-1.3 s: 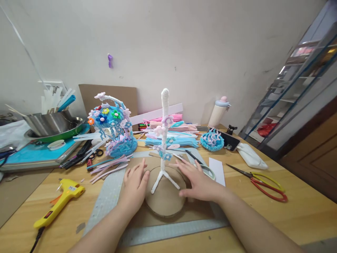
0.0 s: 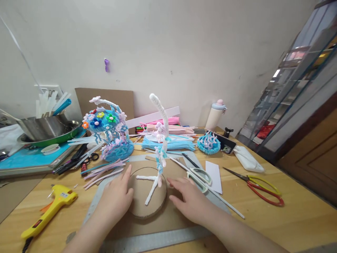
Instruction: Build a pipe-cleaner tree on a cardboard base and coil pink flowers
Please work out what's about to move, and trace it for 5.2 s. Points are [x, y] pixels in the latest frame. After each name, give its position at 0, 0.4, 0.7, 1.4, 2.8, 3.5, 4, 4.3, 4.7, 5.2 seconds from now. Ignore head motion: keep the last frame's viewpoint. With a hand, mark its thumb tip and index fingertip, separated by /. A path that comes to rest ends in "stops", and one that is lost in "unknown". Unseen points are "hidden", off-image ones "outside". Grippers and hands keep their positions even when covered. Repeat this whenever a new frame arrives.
white pipe-cleaner tree on round cardboard base: [157, 171] [159, 172] [159, 172] [159, 172] [158, 167] [143, 177] [143, 175] [141, 179] [143, 179] [151, 180]
left hand: [126, 187]/[130, 165] [132, 187]/[133, 166] [133, 183]/[133, 165] unknown
right hand: [173, 197]/[165, 180] [196, 162]/[191, 161] [195, 160]/[196, 164] [192, 166]/[190, 165] [177, 184]/[169, 160] [163, 195]/[152, 185] [165, 217]/[165, 167] [171, 199]/[165, 168] [162, 196]/[159, 171] [171, 178]/[167, 167]

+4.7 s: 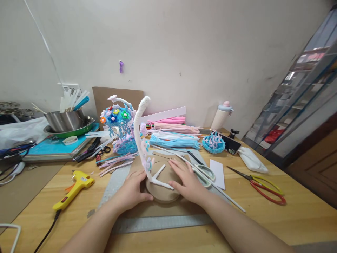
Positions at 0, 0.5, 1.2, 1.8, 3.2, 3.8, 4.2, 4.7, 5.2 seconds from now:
white pipe-cleaner tree on round cardboard base: [152, 169] [159, 171] [159, 162] [181, 135] [167, 156] [167, 164] [167, 167] [171, 161] [174, 157]
left hand: [152, 198]/[155, 170] [161, 205]/[158, 168] [165, 205]/[158, 165] [183, 196]/[172, 171] [159, 166]/[158, 161] [165, 177]/[157, 167] [166, 179]/[156, 168] [156, 171]/[156, 167] [142, 161]/[146, 164]
right hand: [169, 184]/[167, 164] [177, 170]/[173, 161] [186, 167]/[182, 160] [205, 151]/[204, 145] [181, 166]/[175, 160] [174, 178]/[172, 165] [174, 180]/[171, 167] [177, 176]/[174, 163] [179, 171]/[178, 159]

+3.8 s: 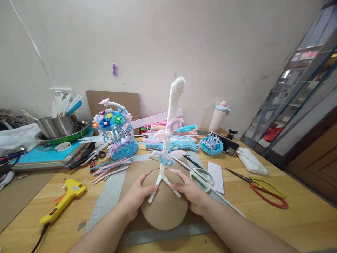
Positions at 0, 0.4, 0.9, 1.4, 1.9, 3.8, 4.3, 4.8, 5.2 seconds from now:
white pipe-cleaner tree on round cardboard base: [163, 169] [163, 172] [166, 166] [170, 161] [166, 159] [160, 168] [157, 170] stops
left hand: [160, 184]/[153, 172] [161, 186]/[151, 174] [149, 179]/[151, 173] [135, 168]/[141, 170] [144, 172]/[149, 170] unknown
right hand: [170, 184]/[168, 170] [170, 187]/[167, 172] [173, 182]/[170, 168] [175, 177]/[175, 163] [177, 171]/[173, 163] [174, 175]/[169, 169] [170, 195]/[164, 176] unknown

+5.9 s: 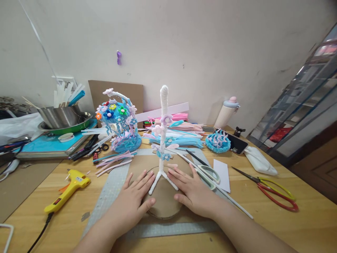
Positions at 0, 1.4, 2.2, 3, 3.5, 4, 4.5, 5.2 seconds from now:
white pipe-cleaner tree on round cardboard base: [161, 166] hidden [161, 165] [153, 170] [150, 173] [152, 172] [156, 166] [159, 164]

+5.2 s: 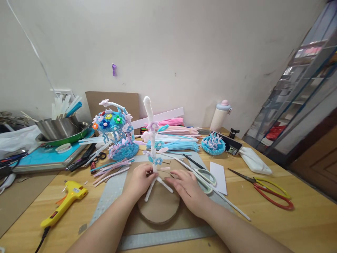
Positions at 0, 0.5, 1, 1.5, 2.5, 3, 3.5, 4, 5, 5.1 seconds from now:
left hand: [156, 173]/[157, 176] [157, 174]/[159, 176] [156, 173]/[156, 173] [153, 171]/[154, 168] [155, 170]/[156, 172] [154, 169]/[155, 172] [154, 171]/[155, 168] [128, 158]/[132, 157] [149, 119]/[155, 123] [149, 121]/[153, 126]
right hand: [175, 182]/[165, 179] [166, 189]/[159, 178] [165, 189]/[158, 179] [164, 189]/[158, 179] [162, 188]/[156, 179] [163, 188]/[156, 179] [197, 150]/[190, 159] [194, 98]/[185, 100] [147, 89]/[145, 117] [145, 92]/[143, 116]

